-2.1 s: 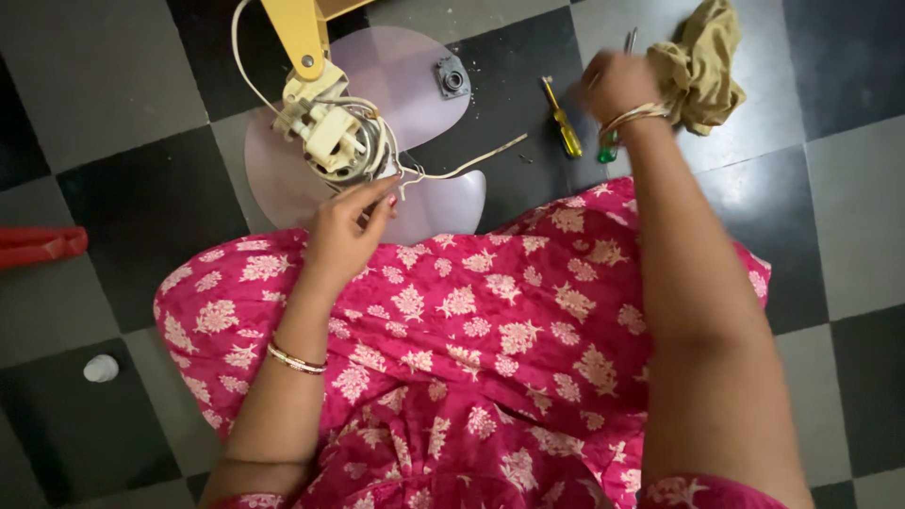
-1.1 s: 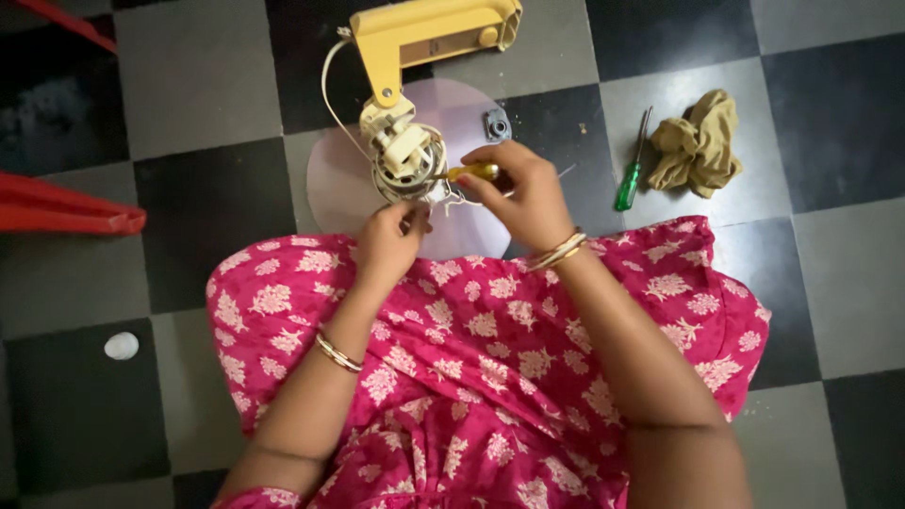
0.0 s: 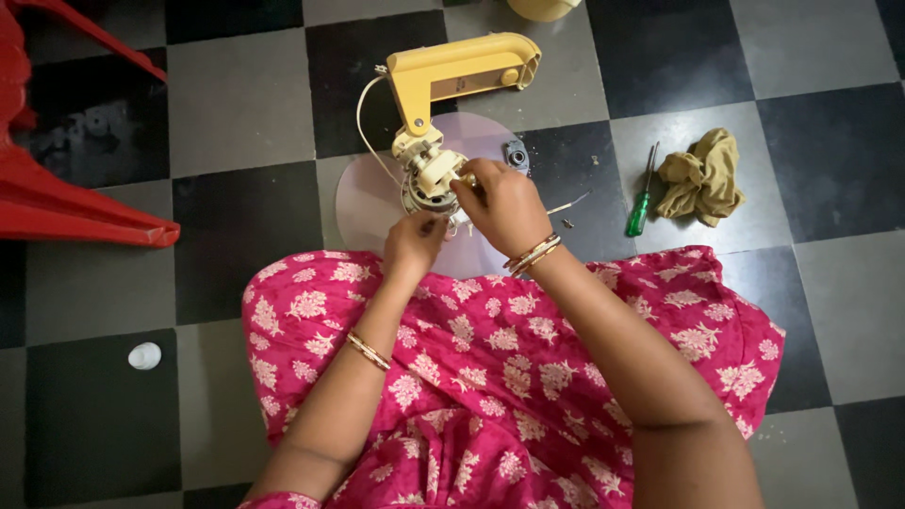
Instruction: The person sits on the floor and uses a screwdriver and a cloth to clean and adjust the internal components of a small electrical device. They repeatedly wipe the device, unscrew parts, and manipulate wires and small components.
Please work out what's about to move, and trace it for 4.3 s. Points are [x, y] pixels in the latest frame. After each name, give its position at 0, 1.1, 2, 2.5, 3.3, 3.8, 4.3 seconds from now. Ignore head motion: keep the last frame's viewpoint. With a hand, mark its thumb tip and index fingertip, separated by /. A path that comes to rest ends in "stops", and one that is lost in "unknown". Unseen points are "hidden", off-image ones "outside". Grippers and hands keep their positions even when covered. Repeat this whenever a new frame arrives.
yellow-handled screwdriver: [467, 181] [462, 173] [453, 163] hidden hidden hidden hidden
left hand: [445, 219]/[445, 224] [443, 220]/[446, 223] [443, 222]/[445, 228] [439, 213]/[428, 218] [436, 213]/[407, 177] [437, 217]/[407, 176] [438, 211]/[417, 173]
right hand: [456, 186]/[466, 173] [446, 178]/[466, 174] [440, 170]/[460, 170] [452, 189]/[453, 171] [456, 182]/[455, 176] [452, 203]/[457, 191] [449, 211]/[463, 209]

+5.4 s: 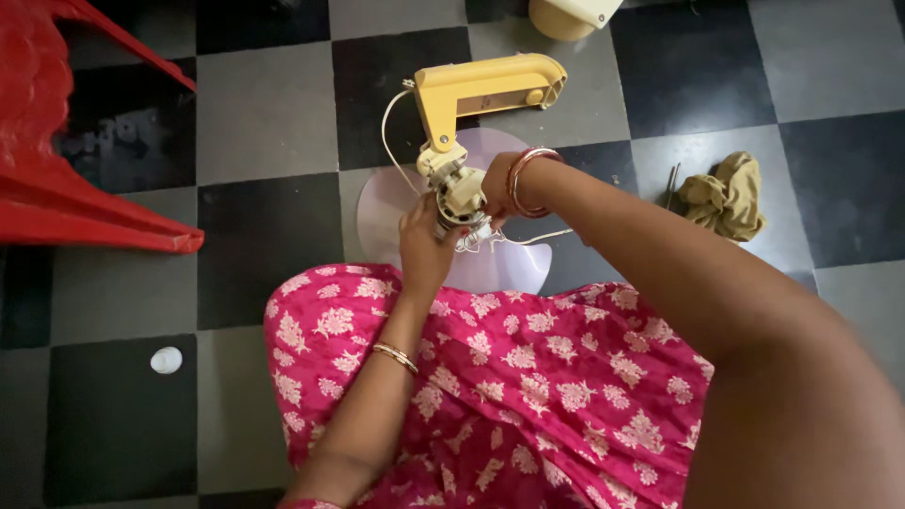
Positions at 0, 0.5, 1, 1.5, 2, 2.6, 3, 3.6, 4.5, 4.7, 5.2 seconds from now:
right hand: [501, 228]/[503, 216] [504, 205]/[498, 199] [469, 196]/[485, 190] [494, 196]/[518, 206] [493, 199]/[511, 213] [467, 198]/[478, 191] [500, 210]/[504, 207] [475, 161]/[495, 170] [477, 188]/[481, 167] [484, 189]/[505, 163] [500, 201]/[493, 189]

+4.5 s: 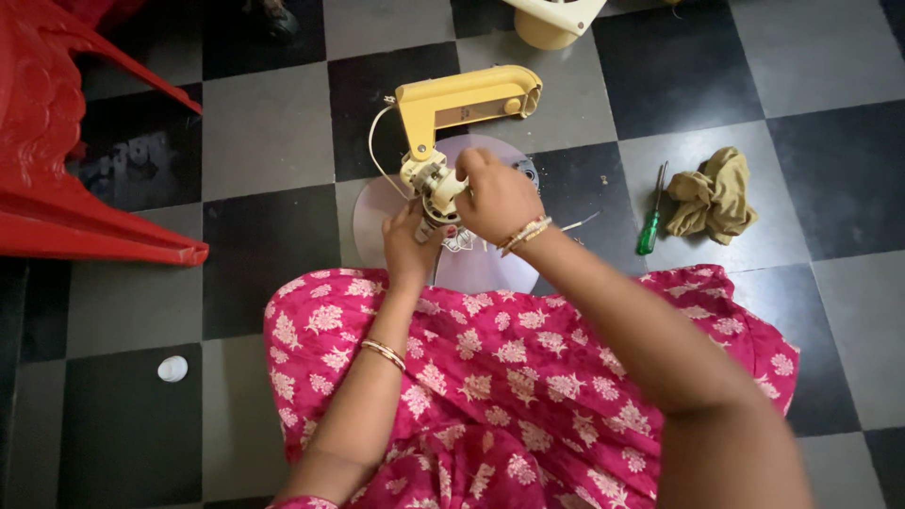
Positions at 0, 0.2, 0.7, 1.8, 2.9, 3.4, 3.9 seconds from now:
yellow-handled screwdriver: hidden [482, 185] [479, 193] [477, 198] [484, 192] [485, 183] [505, 197]
right hand: [461, 189]/[463, 169] [466, 190]/[485, 163] [482, 200]/[473, 188] [473, 204]/[470, 186] [474, 197]/[484, 184] [476, 193]/[484, 169] [511, 198]/[520, 171]

